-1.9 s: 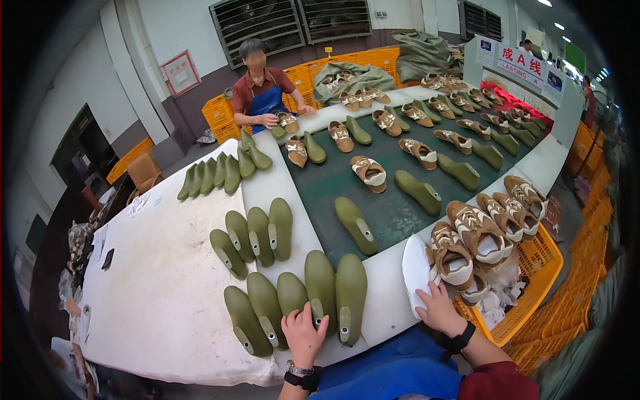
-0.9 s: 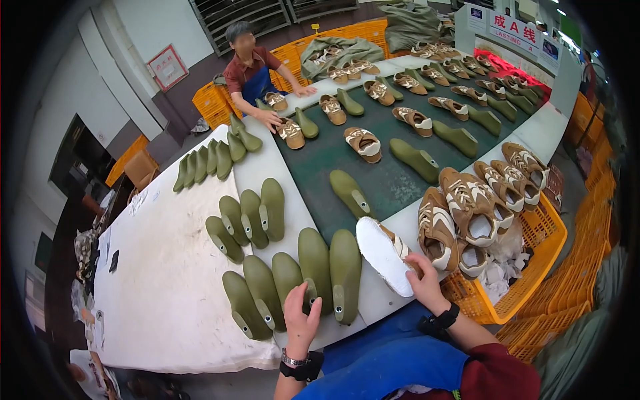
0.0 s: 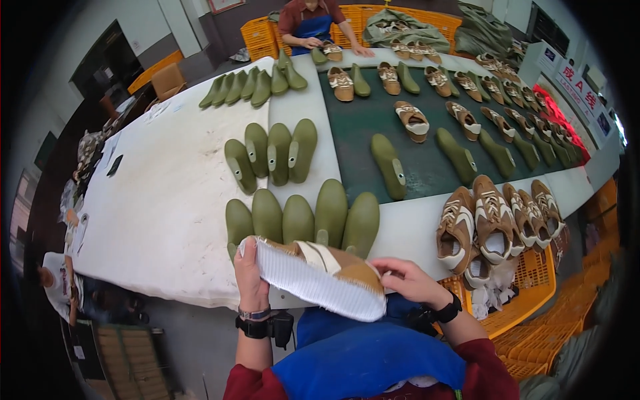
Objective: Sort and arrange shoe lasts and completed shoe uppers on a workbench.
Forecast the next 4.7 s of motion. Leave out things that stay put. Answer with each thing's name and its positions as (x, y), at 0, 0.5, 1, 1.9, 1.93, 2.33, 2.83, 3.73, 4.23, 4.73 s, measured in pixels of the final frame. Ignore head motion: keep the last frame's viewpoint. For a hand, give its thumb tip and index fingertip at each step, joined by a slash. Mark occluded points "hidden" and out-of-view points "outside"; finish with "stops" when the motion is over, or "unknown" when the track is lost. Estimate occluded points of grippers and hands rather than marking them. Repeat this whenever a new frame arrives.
brown and white shoe upper: (320, 277) (375, 191) (360, 132) (384, 125) stops
left hand: (249, 238)/(257, 237) (302, 256)/(294, 238) (326, 268)/(315, 253) (299, 251)/(289, 236) (301, 253)/(290, 238) (325, 250)/(312, 229) (334, 252)/(321, 227) (335, 258)/(322, 234) (335, 257)/(323, 234) unknown
right hand: (380, 281)/(368, 263) (416, 215)/(413, 198) (374, 148)/(371, 139) (326, 261)/(325, 241) (328, 260)/(325, 240) (318, 242)/(316, 227) (312, 237)/(312, 227) (328, 241)/(328, 234) stops

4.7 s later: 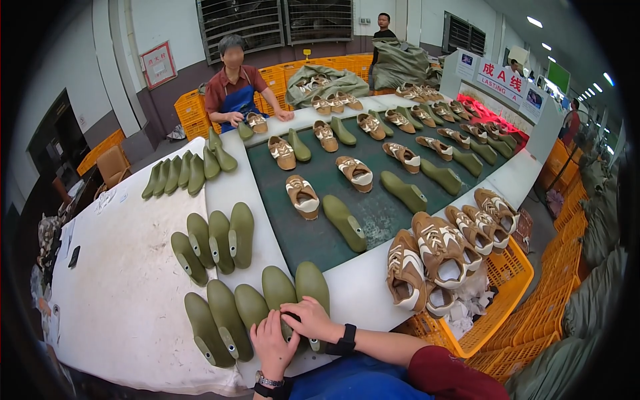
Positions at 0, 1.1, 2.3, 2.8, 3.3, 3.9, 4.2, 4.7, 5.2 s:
green shoe last: (313, 293) (313, 293) (313, 293) (313, 293) (313, 293) (311, 294) (300, 244) (299, 242) (313, 240)

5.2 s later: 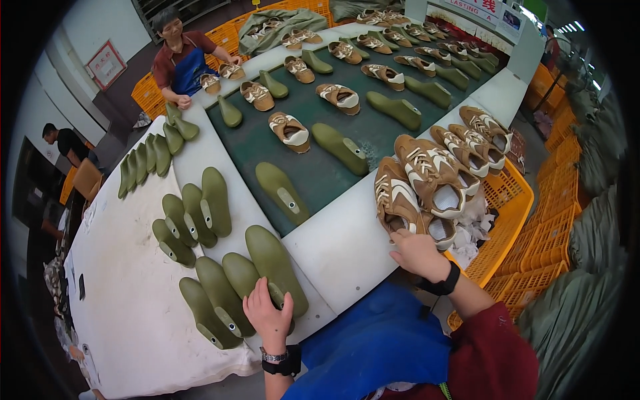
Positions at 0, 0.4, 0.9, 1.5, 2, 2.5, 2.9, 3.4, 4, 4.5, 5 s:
brown and white shoe upper: (398, 200) (357, 235) (314, 310) (365, 180) (373, 172) (357, 225) (353, 236) (237, 142) (254, 149) stops
brown and white shoe upper: (430, 176) (430, 176) (430, 176) (430, 176) (430, 176) (430, 176) (430, 176) (430, 176) (430, 176) (430, 176) (416, 186)
left hand: (285, 296)/(263, 280) (284, 297)/(262, 280) (233, 318)/(233, 316) (272, 293)/(256, 279) (283, 290)/(263, 279) (279, 291)/(258, 278) (287, 292)/(268, 278) (292, 293)/(272, 279) (290, 295)/(271, 280) (278, 294)/(261, 280) (286, 290)/(268, 277)
right hand: (391, 251)/(397, 245) (375, 256)/(380, 244) (356, 269)/(352, 283) (368, 235)/(372, 231) (370, 254)/(377, 245) (363, 272)/(370, 267) (370, 258)/(374, 249) (245, 155)/(249, 149) (277, 185)/(265, 174) (453, 166)/(453, 160) (445, 189)/(438, 179)

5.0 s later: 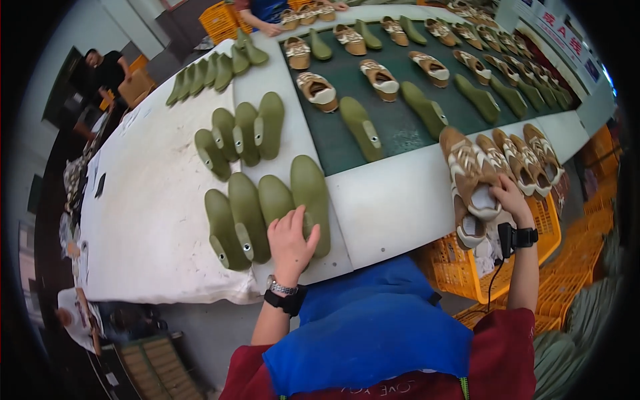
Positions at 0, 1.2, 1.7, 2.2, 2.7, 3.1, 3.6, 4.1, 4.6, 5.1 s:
brown and white shoe upper: (470, 172) (407, 161) (388, 207) (379, 207) stops
brown and white shoe upper: (468, 222) (372, 208) (358, 224) (361, 222) (340, 205) stops
brown and white shoe upper: (496, 162) (496, 162) (496, 162) (485, 169) (448, 187) (448, 187) (448, 187) (448, 187) (448, 187) hidden
two brown and white shoe uppers: (522, 162) (522, 162) (522, 162) (522, 162) (524, 163) (484, 170) stops
brown and white shoe upper: (543, 153) (543, 153) (543, 153) (543, 153) (543, 153) (543, 153) (543, 158) (527, 166) (495, 133) (480, 168)
left hand: (314, 227)/(302, 207) (367, 258)/(365, 229) (355, 256)/(351, 242) (357, 254)/(354, 238) (346, 255)/(343, 237) (350, 252)/(344, 238) (345, 261)/(344, 242) (354, 262)/(346, 246) (299, 255)/(291, 239) (298, 239)/(276, 221)
right hand: (493, 189)/(488, 178) (423, 179)/(416, 179) (413, 212)/(411, 206) (469, 189)/(464, 179) (522, 176)/(527, 164) (483, 191)/(481, 182) (547, 162)/(550, 158) (536, 178)/(538, 169) (522, 163)/(524, 151) (493, 171)/(494, 160)

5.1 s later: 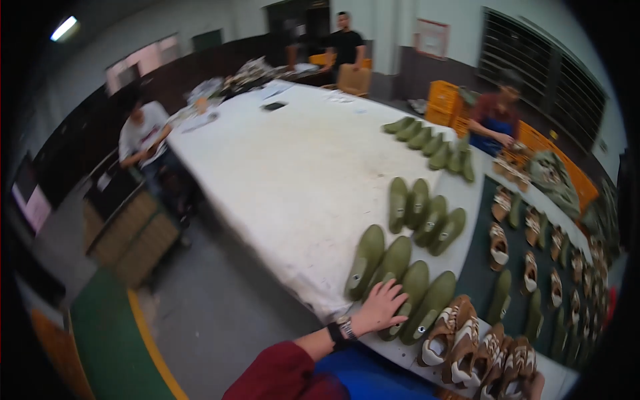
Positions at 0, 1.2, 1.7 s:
right hand: (524, 375)/(530, 369) (412, 342)/(426, 325) (412, 342)/(424, 328)

